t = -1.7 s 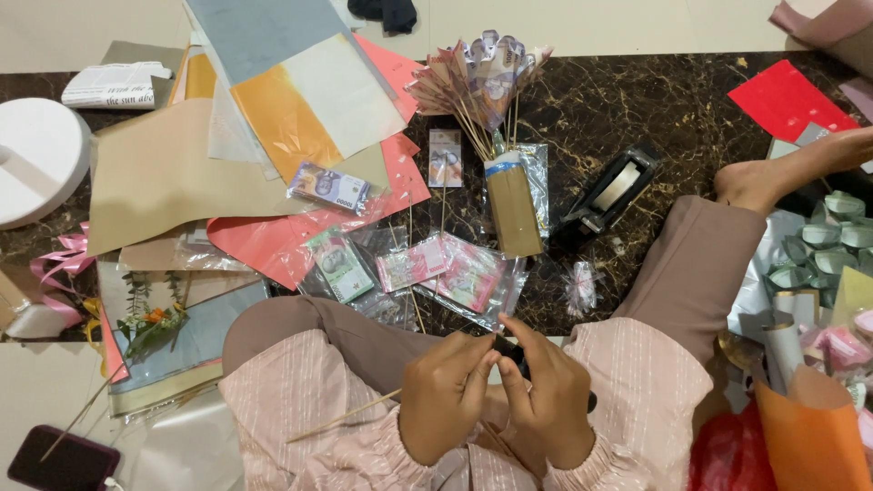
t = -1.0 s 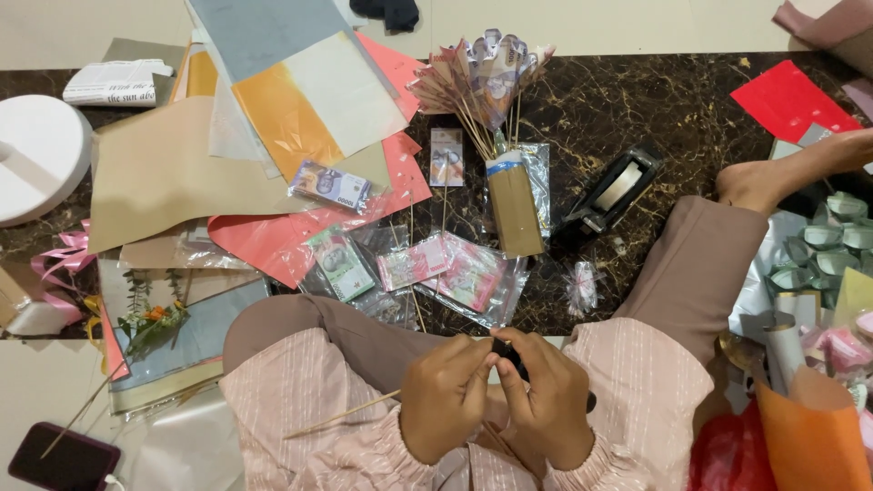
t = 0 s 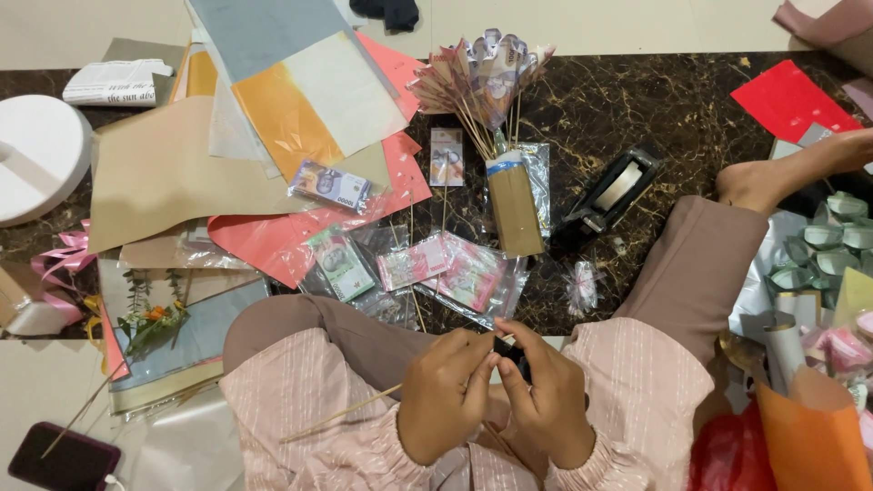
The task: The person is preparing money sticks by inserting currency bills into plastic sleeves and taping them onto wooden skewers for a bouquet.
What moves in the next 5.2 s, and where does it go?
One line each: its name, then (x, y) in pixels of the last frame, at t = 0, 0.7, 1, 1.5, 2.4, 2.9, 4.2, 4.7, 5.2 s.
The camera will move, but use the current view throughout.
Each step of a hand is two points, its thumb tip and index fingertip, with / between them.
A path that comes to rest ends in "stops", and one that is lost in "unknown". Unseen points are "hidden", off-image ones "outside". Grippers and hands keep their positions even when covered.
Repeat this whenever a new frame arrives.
wooden skewer: (387, 391) (383, 393) (386, 388) (386, 391) (386, 390) (384, 392) (386, 393) (386, 398) (373, 372)
black utility knife: (521, 363) (520, 364) (525, 361) (522, 362) (522, 364) (531, 355) (524, 362) (519, 365) (577, 343)
right hand: (506, 360)/(501, 323) (505, 358)/(497, 333) (511, 358)/(506, 316) (504, 359)/(495, 327) (506, 360)/(495, 323) (519, 348)/(508, 321) (509, 359)/(498, 317) (503, 358)/(492, 327) (610, 280)/(587, 266)

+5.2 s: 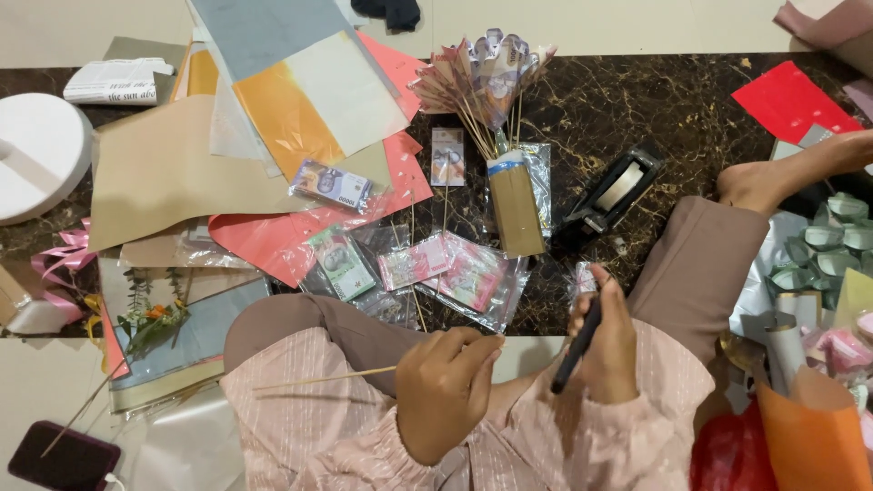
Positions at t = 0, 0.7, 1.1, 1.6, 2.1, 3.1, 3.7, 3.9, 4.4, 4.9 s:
wooden skewer: (375, 371) (374, 340) (510, 323) (535, 268) (506, 265) (641, 213) (533, 288) (494, 319) (605, 290) (564, 293)
black utility knife: (578, 344) (600, 291) stops
pink banknote in clear sleeve: (415, 262) (415, 262) (415, 262) (411, 261) (420, 269) (503, 313) (459, 256) (449, 236) (452, 256) (478, 264)
left hand: (489, 347)/(500, 343) (471, 335)/(512, 326) (533, 362)/(527, 371) (379, 276)/(384, 263) (387, 268)/(381, 260) (459, 325)/(484, 294) (434, 293)/(438, 241) (420, 268)/(424, 215) (430, 277)/(436, 235) (427, 273)/(420, 222)
right hand: (612, 281)/(589, 267) (615, 263)/(644, 269) (522, 294)/(484, 295) (535, 297)/(522, 286) (515, 295)/(503, 289) (545, 300)/(556, 283) (532, 327)/(517, 317) (498, 350)/(485, 341) (519, 335)/(531, 305) (518, 308)/(516, 298)

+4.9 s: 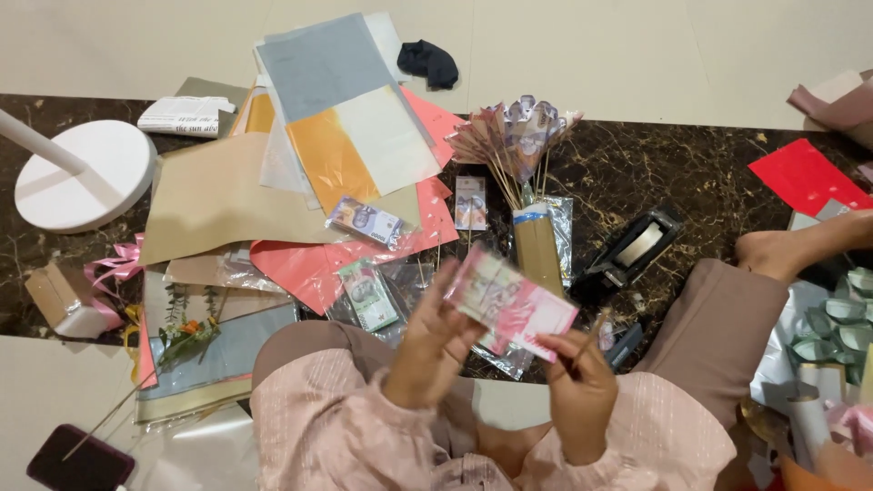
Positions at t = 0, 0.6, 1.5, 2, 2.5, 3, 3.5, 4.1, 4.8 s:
wooden skewer: (589, 341) (488, 317) (465, 357) (500, 344) (542, 288) (536, 346) (559, 305) (583, 258) (576, 254)
pink banknote in clear sleeve: (511, 306) (502, 394) (490, 372) (492, 382) (492, 386) (491, 387) (496, 346) stops
left hand: (465, 310)/(456, 262) (503, 369)/(527, 354) (483, 341)/(496, 324) (500, 342)/(510, 349) (494, 345)/(509, 336) (481, 353)/(500, 334) (478, 328)/(480, 307) (489, 340)/(486, 308) (483, 335)/(486, 312)
right hand: (543, 351)/(543, 341) (515, 345)/(500, 318) (521, 331)/(500, 332) (513, 332)/(504, 303) (511, 336)/(495, 321) (515, 339)/(502, 338) (536, 333)/(535, 307) (508, 319)/(509, 318) (508, 322)/(508, 318)

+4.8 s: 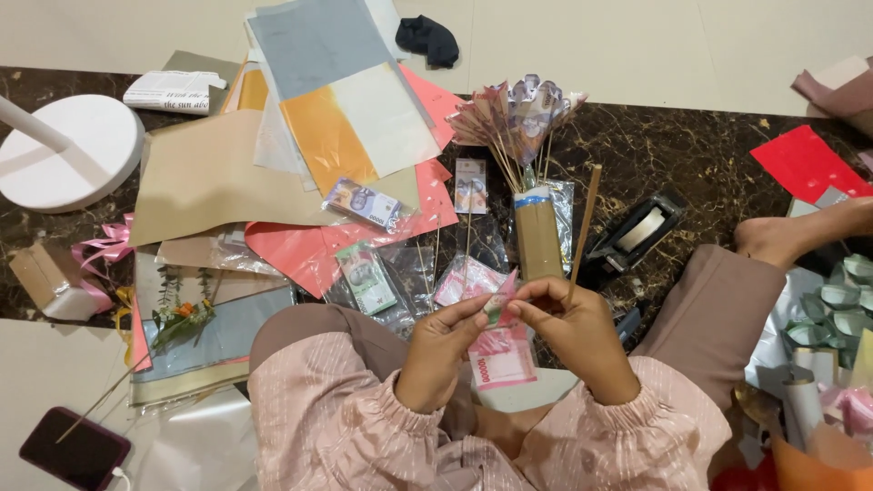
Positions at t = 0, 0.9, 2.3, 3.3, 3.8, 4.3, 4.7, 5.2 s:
wooden skewer: (582, 239) (491, 366) (488, 356) (487, 360) (481, 363) (483, 360) (483, 366) (490, 374)
pink banknote in clear sleeve: (501, 337) (463, 265) (479, 272) (476, 278) (470, 280) (471, 282) (469, 283) (482, 296)
left hand: (485, 320)/(489, 297) (447, 275)/(447, 267) (464, 281)/(464, 272) (480, 293)/(486, 291) (475, 294)/(476, 292) (477, 295)/(480, 294) (475, 297)/(475, 294) (489, 307)/(483, 292)
right hand: (511, 307)/(511, 302) (492, 378)/(473, 376) (492, 374)/(476, 374) (488, 376)/(472, 375) (598, 290)/(590, 285) (618, 252)/(616, 259) (617, 246)/(610, 248) (530, 311)/(532, 301)

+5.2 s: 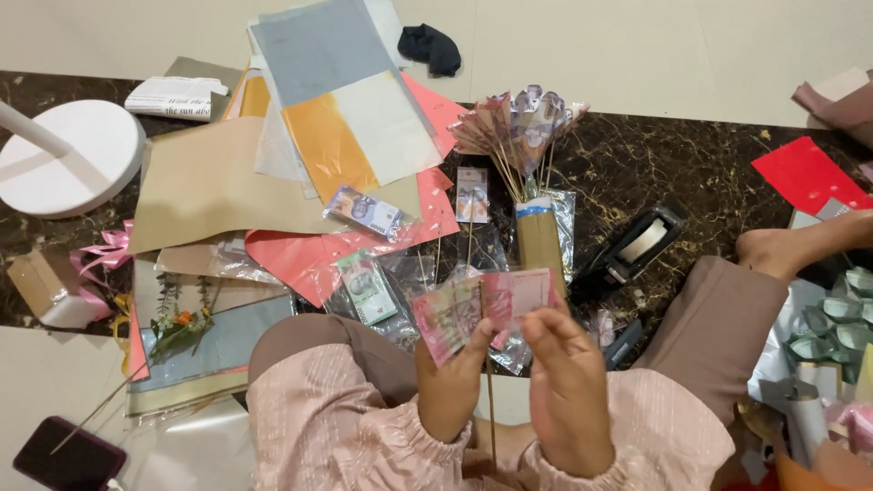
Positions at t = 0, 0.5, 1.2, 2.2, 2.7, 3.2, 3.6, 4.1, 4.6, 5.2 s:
wooden skewer: (490, 387) (490, 389) (490, 407) (481, 394) (475, 385) (468, 377) (480, 382) (482, 387) (485, 395) (486, 394)
pink banknote in clear sleeve: (482, 308) (479, 307) (485, 313) (490, 318) (491, 321) (469, 295) (487, 304) (489, 304) (495, 309) (496, 309)
left hand: (489, 320)/(483, 303) (486, 323)/(485, 309) (468, 337)/(473, 319) (493, 333)/(489, 305) (486, 335)/(492, 307) (471, 311)/(468, 288) (491, 323)/(485, 302) (491, 324)/(490, 298) (501, 331)/(502, 307) (503, 327)/(505, 307)
right hand: (530, 325)/(532, 314) (507, 311)/(511, 306) (489, 313)/(510, 301) (499, 305)/(539, 256) (475, 317)/(558, 236) (576, 303)/(543, 305) (527, 344)/(531, 331) (512, 290)/(521, 277) (505, 295)/(503, 268) (512, 290)/(504, 266)

